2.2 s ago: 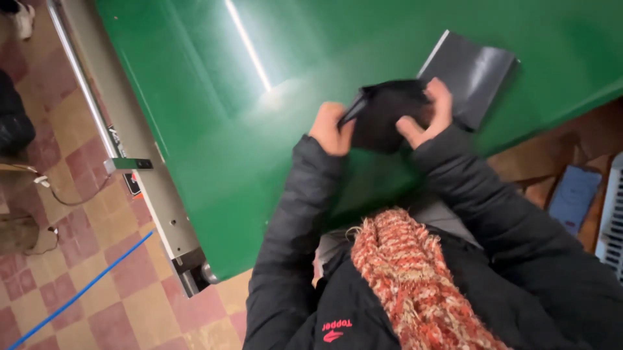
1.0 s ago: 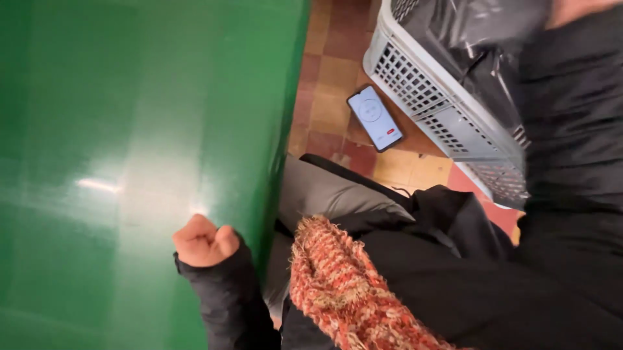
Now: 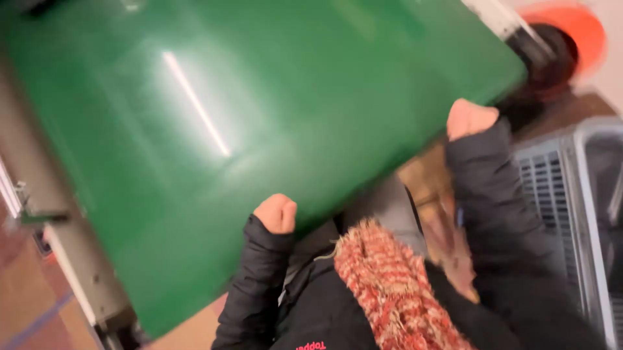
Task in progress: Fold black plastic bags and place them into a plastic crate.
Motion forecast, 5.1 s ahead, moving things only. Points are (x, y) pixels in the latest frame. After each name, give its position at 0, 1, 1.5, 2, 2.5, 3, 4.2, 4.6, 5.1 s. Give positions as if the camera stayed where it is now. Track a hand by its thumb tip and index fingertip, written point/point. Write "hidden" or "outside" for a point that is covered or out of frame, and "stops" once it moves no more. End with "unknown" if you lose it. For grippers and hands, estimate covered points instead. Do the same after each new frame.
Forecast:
black plastic bag: hidden (332, 0) (341, 58) (331, 59) (321, 118) (321, 107) (323, 123) (357, 124) (358, 125)
left hand: (292, 201)/(289, 207) (340, 209)/(331, 201) (360, 189)/(355, 153) (365, 167)/(350, 146) (290, 203)/(291, 193) (240, 80)/(232, 82) (293, 182)/(292, 172) (320, 112)/(328, 128) (266, 237)/(236, 203)
right hand: (471, 143)/(477, 153) (431, 66)/(454, 44) (424, 94)/(455, 75) (422, 68)/(429, 44) (442, 139)/(429, 126) (332, 32)/(343, 24) (328, 168)/(312, 146) (372, 142)/(366, 132) (307, 193)/(298, 174)

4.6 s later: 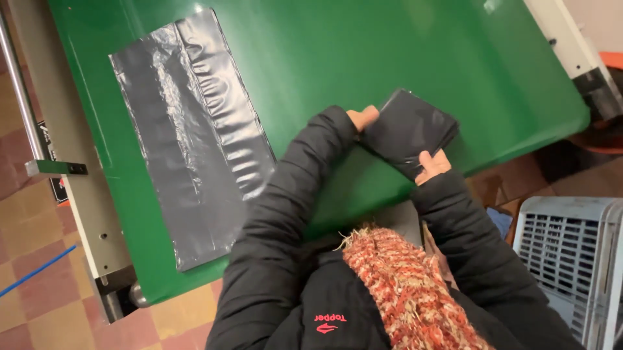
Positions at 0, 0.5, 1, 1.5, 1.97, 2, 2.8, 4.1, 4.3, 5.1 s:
black plastic bag: (409, 131) (411, 132) (411, 132) (411, 132) (411, 132) (411, 132) (411, 132) (411, 132) (420, 109) hidden
black plastic bag: (192, 136) (192, 136) (162, 144) (203, 145) (252, 106) (252, 107) (226, 130) (350, 139) (392, 135) outside
left hand: (374, 111)/(376, 129) (298, 219)/(278, 179) (250, 209)/(241, 198) (195, 243)/(193, 237) (184, 73)/(176, 71) (186, 74)/(178, 73) (152, 130)/(197, 119) (320, 135)/(310, 127) (373, 120)/(356, 110) (406, 205)/(400, 187)
right hand: (421, 152)/(416, 141) (346, 187)/(340, 166) (254, 214)/(233, 188) (306, 197)/(304, 188) (275, 53)/(280, 40) (275, 56)/(278, 39) (274, 126)/(265, 123) (361, 151)/(391, 118) (403, 146)/(437, 116) (585, 268)/(589, 252)

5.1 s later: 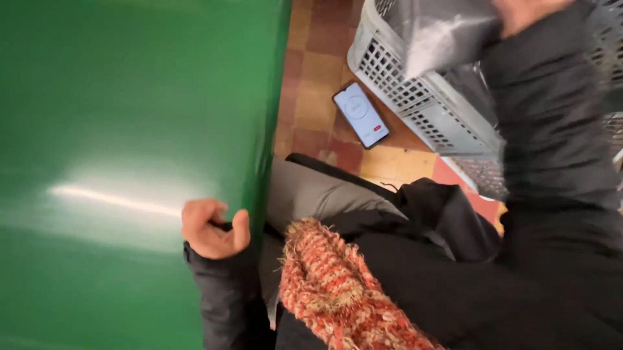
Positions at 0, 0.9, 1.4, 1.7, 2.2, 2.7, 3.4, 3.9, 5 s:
black plastic bag: hidden hidden hidden outside outside (139, 128) (80, 213) (149, 128) (142, 188)
left hand: (243, 205)/(215, 203) (243, 202)/(241, 212) (197, 273)/(200, 273) (207, 257)/(200, 265) (254, 197)/(223, 179) (253, 186)/(217, 172) (182, 278)/(178, 264) (51, 159)/(44, 162) (178, 232)/(138, 234)
right hand: (428, 79)/(420, 63) outside (189, 66)/(221, 74) (231, 90)/(251, 85) (238, 49)/(240, 21) (258, 40)/(269, 3) (275, 69)/(250, 65) (119, 36)/(112, 10) (213, 141)/(194, 142)

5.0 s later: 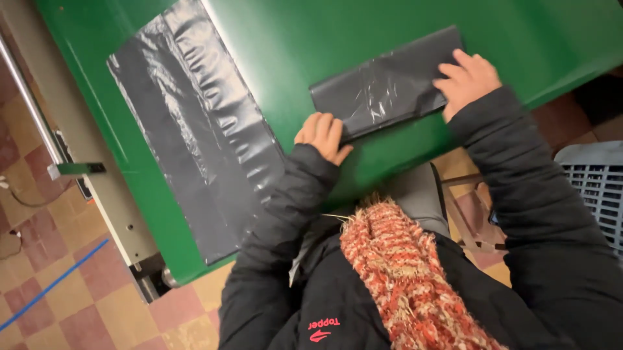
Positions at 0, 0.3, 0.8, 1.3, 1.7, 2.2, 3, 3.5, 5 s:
black plastic bag: (387, 86) (413, 92) (420, 93) (418, 86) (418, 86) (418, 86) (418, 86) (418, 86) (395, 49)
black plastic bag: (197, 131) (197, 131) (197, 131) (197, 131) (193, 125) (263, 123) (264, 112) (249, 125) (392, 88)
left hand: (346, 141)/(328, 116) (377, 147)/(374, 142) (383, 95)/(367, 87) (264, 229)/(248, 204) (242, 226)/(231, 210) (168, 140)/(169, 136) (188, 111)/(229, 101) (211, 178)/(179, 161) (371, 75)/(349, 68)
right hand: (440, 101)/(429, 90) (392, 151)/(383, 140) (442, 120)/(443, 109) (288, 221)/(270, 189) (272, 188)/(258, 171) (311, 88)/(307, 77) (257, 62)/(255, 55) (292, 120)/(281, 117) (401, 87)/(440, 51)

